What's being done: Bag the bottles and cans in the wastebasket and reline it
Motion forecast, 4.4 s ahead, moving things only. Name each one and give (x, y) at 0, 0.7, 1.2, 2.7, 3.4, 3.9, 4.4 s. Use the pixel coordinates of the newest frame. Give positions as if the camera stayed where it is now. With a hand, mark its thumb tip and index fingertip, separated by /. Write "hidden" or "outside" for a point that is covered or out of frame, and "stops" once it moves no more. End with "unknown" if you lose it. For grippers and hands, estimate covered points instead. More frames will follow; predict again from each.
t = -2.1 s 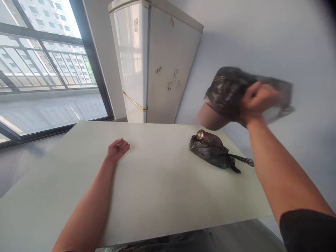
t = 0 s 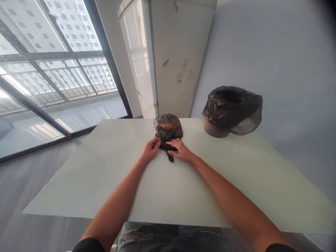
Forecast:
black plastic bag: (169, 130) (169, 143) (166, 146) (171, 160) (174, 172) (173, 181) (168, 188)
right hand: (168, 152)/(164, 146) (172, 145)/(171, 145) (176, 143)/(179, 147) (177, 148)/(187, 150) (177, 150)/(187, 151) (176, 150)/(185, 152) (174, 151)/(182, 153)

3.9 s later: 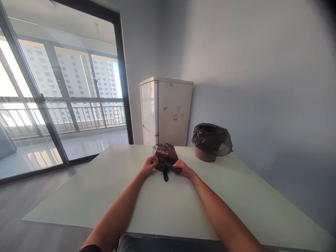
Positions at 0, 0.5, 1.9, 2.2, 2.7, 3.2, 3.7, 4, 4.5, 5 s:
black plastic bag: (165, 155) (165, 158) (168, 157) (168, 158) (162, 156) (168, 157) (172, 157) (171, 158) (167, 161) (168, 161)
left hand: (160, 162)/(157, 162) (160, 166)/(160, 161) (153, 156)/(154, 156) (158, 167)/(160, 163) (146, 157)/(149, 152) (149, 160)/(153, 156) (155, 165)/(160, 165) (152, 160)/(157, 153) (147, 159)/(148, 156) (157, 170)/(165, 169)
right hand: (172, 165)/(180, 169) (170, 166)/(177, 169) (185, 156)/(182, 155) (181, 157)/(178, 156) (178, 161)/(172, 154) (183, 160)/(180, 156) (171, 167)/(169, 169) (171, 174)/(169, 178) (171, 182)/(167, 186) (169, 182)/(166, 185)

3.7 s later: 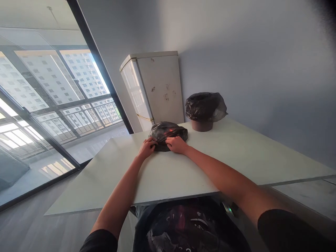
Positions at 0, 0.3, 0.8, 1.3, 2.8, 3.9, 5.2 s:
black plastic bag: (168, 135) (168, 136) (164, 140) (164, 139) (164, 140) stops
clear bottle with teal cap: hidden (156, 143) (156, 143) (158, 146) (118, 139) stops
left hand: (153, 146)/(159, 145) (149, 143)/(153, 135) (145, 143)/(145, 140) (156, 150)/(164, 147) (127, 145)/(118, 145) (127, 142)/(113, 145) (147, 143)/(148, 141)
right hand: (168, 144)/(168, 147) (170, 151)/(168, 154) (170, 157)/(168, 161) stops

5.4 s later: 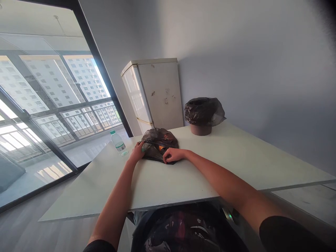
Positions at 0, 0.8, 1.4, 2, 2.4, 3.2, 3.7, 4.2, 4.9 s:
clear bottle with teal cap: (148, 148) (144, 146) (139, 148) (144, 145) (144, 146) (109, 150) (109, 150) (105, 148) (109, 155)
left hand: (144, 151)/(146, 143) (136, 136)/(134, 133) (134, 135)/(133, 134) (146, 140)/(145, 136) (144, 139)/(144, 137) (114, 142)/(106, 144) (112, 141)/(102, 141) (109, 141)/(98, 140) (161, 145)/(163, 145)
right hand: (168, 161)/(166, 164) (168, 161)/(166, 164) (168, 161)/(166, 164) (168, 161)/(166, 164) (168, 161)/(166, 164) (168, 161)/(167, 165) (168, 161)/(166, 164) (168, 161)/(166, 164) (172, 144)/(172, 145)

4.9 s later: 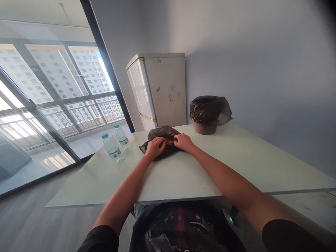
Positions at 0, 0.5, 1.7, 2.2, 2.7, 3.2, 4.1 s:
black plastic bag: (163, 141) (165, 140) (162, 141) (165, 144) (165, 143) (173, 146) (174, 145)
orange soda can: (169, 142) (169, 142) (168, 137) (158, 135) (137, 138) (141, 139) (141, 140)
left hand: (164, 142)/(166, 141) (163, 146)/(166, 138) (164, 146)/(166, 135) (161, 141)/(155, 133) (142, 139)/(135, 137) (145, 142)/(138, 137) (170, 148)/(173, 144)
right hand: (176, 141)/(175, 143) (181, 140)/(177, 135) (171, 141)/(172, 131) (172, 136)/(170, 135) (174, 145)/(175, 148) (178, 140)/(179, 138) (177, 138)/(177, 135)

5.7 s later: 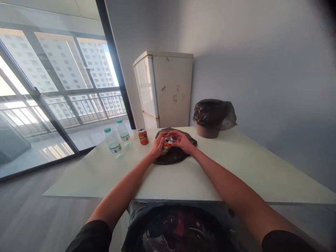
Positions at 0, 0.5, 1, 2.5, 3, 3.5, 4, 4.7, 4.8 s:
orange soda can: (167, 144) (166, 144) (164, 145) (148, 140) (146, 147) (139, 147) stops
left hand: (164, 137)/(168, 134) (162, 136)/(168, 137) (160, 134)/(166, 138) (141, 130)/(145, 134) (143, 134)/(145, 135) (137, 131)/(138, 135) (136, 130)/(137, 132) (168, 150)/(167, 148) (167, 145)/(167, 144)
right hand: (170, 145)/(169, 134) (170, 143)/(167, 135) (172, 152)/(170, 151) (174, 151)/(171, 152) (174, 151)/(171, 152) (174, 151)/(171, 152) (174, 151)/(171, 152) (173, 145)/(175, 141) (173, 148)/(175, 144)

